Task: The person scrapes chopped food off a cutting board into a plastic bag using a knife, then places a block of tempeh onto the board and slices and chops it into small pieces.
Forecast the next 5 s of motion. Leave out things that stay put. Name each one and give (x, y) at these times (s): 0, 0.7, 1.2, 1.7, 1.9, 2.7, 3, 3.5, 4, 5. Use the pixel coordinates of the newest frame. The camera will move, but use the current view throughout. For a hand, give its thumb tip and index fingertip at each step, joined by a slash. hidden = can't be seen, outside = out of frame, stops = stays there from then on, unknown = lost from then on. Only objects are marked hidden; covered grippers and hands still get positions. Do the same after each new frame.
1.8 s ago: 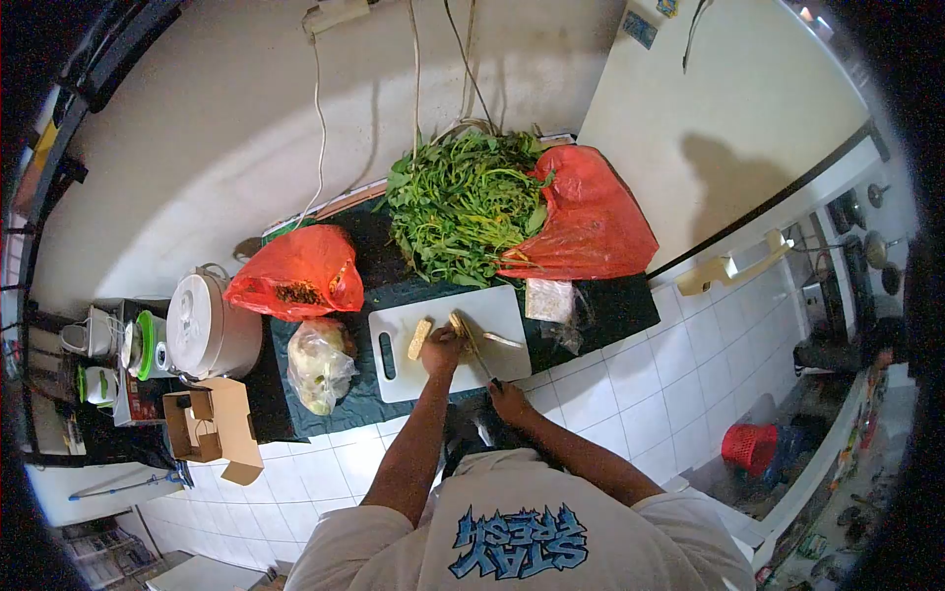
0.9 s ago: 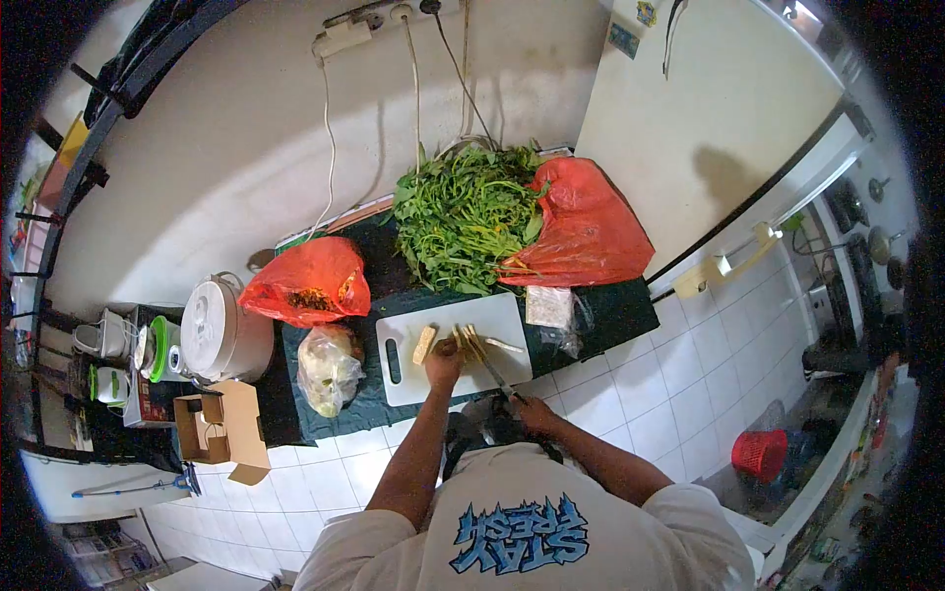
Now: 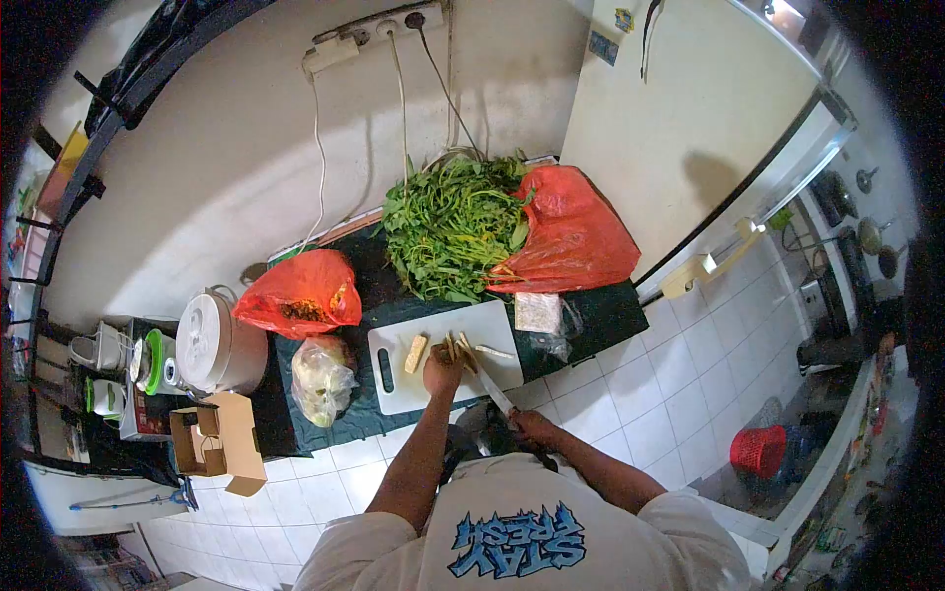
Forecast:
kitchen knife with black handle: (492, 387) (498, 387) (472, 384) (463, 385) (460, 386) (461, 388) (464, 387) (464, 383) (462, 386) (482, 400)
left hand: (463, 354)/(447, 348) (452, 357)/(446, 351) (442, 363)/(434, 363) stops
right hand: (506, 415)/(514, 428) (514, 413)/(518, 423) (485, 409)/(491, 415) (472, 413)/(483, 418) (470, 415)/(482, 419) (470, 414)/(482, 418) (473, 413)/(481, 415) (474, 411)/(484, 412) (471, 412)/(483, 417) (498, 421)/(510, 434)

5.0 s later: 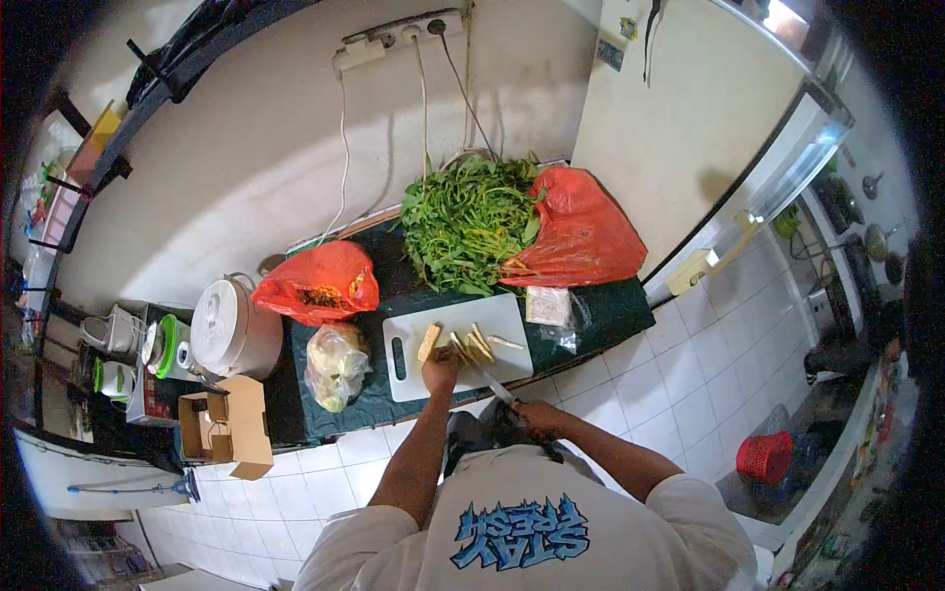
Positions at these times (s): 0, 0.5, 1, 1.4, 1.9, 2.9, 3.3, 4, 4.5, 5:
kitchen knife with black handle: (493, 384) (475, 368) (454, 371) (455, 376) (448, 368) (451, 372) (454, 376) (447, 369) (453, 374) (446, 369)
left hand: (456, 353)/(451, 350) (434, 351)/(424, 349) (435, 351)/(425, 348) (435, 352)/(424, 348) (431, 348)/(422, 345) stops
right hand: (508, 404)/(519, 420) (485, 398)/(489, 404) (461, 398)/(472, 400) (464, 398)/(475, 403) (453, 392)/(462, 394) (453, 396)/(466, 399) (463, 404)/(474, 407) (454, 396)/(463, 396) (461, 407)/(473, 407) (454, 396)/(467, 401)

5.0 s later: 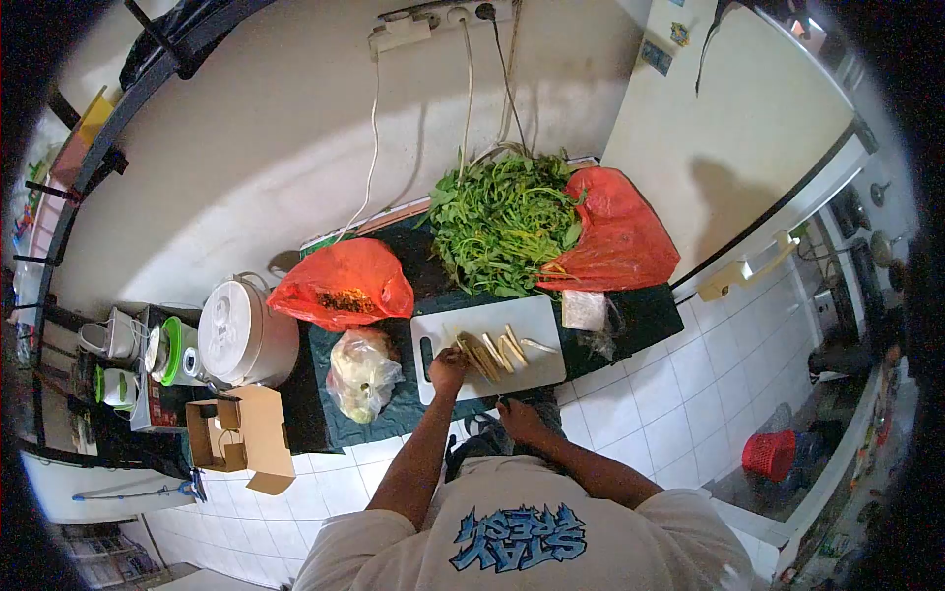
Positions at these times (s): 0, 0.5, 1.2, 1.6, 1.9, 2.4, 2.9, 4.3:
kitchen knife with black handle: (486, 378) (483, 381) (534, 357) (533, 368) (540, 363) (546, 362) (540, 363) (532, 377)
bunch of tempeh strips: (496, 352) (496, 352) (501, 350) (503, 344) (514, 339) (515, 334) (459, 322) (453, 329)
thin tempeh strip: (537, 346) (537, 346) (537, 346) (537, 346) (537, 346) (537, 346) (537, 346) (497, 346)
left hand: (466, 354)/(456, 351) (466, 352)/(459, 352) (493, 357)/(473, 338) (512, 354)/(486, 335) (524, 349)/(496, 331) (520, 347)/(499, 329) (463, 335)/(456, 317) (493, 357)/(495, 350)
right hand: (496, 407)/(506, 411) (492, 405)/(505, 409) (547, 398)/(553, 405) (541, 413)/(548, 406) (551, 393)/(550, 407) (561, 393)/(560, 411) (554, 395)/(556, 411) (551, 409)/(550, 406)

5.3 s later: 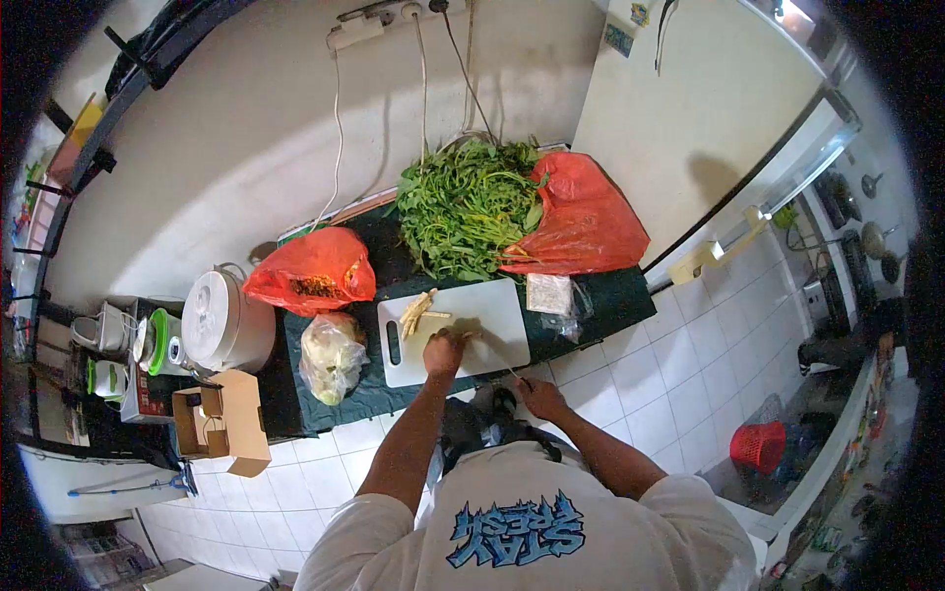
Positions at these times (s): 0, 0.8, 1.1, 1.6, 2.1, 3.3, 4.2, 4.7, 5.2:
kitchen knife with black handle: (503, 363) (496, 352) (495, 359) (494, 357) (488, 359) (487, 364) (490, 358) (484, 365) (484, 369)
thin tempeh strip: (468, 335) (461, 333) (463, 334) (462, 336) (460, 337) (455, 344) stops
left hand: (463, 338)/(454, 336) (462, 340)/(458, 337) (461, 339)/(458, 336) (462, 340)/(459, 338) (462, 341)/(456, 340) (454, 351)/(451, 347) stops

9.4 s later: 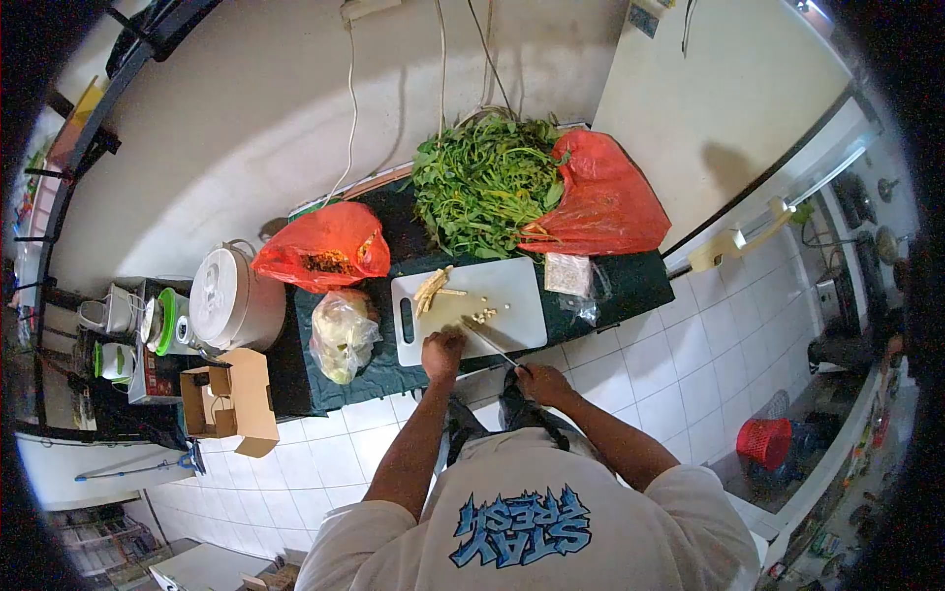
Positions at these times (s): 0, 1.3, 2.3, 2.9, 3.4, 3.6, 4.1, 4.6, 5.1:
kitchen knife with black handle: (499, 350) (518, 323) (548, 330) (525, 337) (516, 341) (519, 340) (523, 340) (512, 352) (511, 351)
diced tempeh pieces: (486, 313) (504, 300) (513, 296) stops
thin tempeh strip: hidden hidden (454, 283) (471, 308) (474, 323) stops
left hand: (463, 342)/(455, 338) (466, 358)/(453, 350) (468, 296)/(465, 280) (475, 318)/(472, 313) (470, 323)/(465, 304) (455, 317)/(454, 300) (479, 333)/(477, 322) (480, 327)/(471, 324) (480, 328)/(469, 326)
right hand: (518, 370)/(527, 378) (528, 352)/(537, 358) (567, 369)/(579, 367) (542, 368)/(553, 370) (534, 370)/(541, 371) (535, 370)/(541, 372) (534, 367)/(542, 373) (529, 374)/(535, 379) (529, 373)/(537, 377)

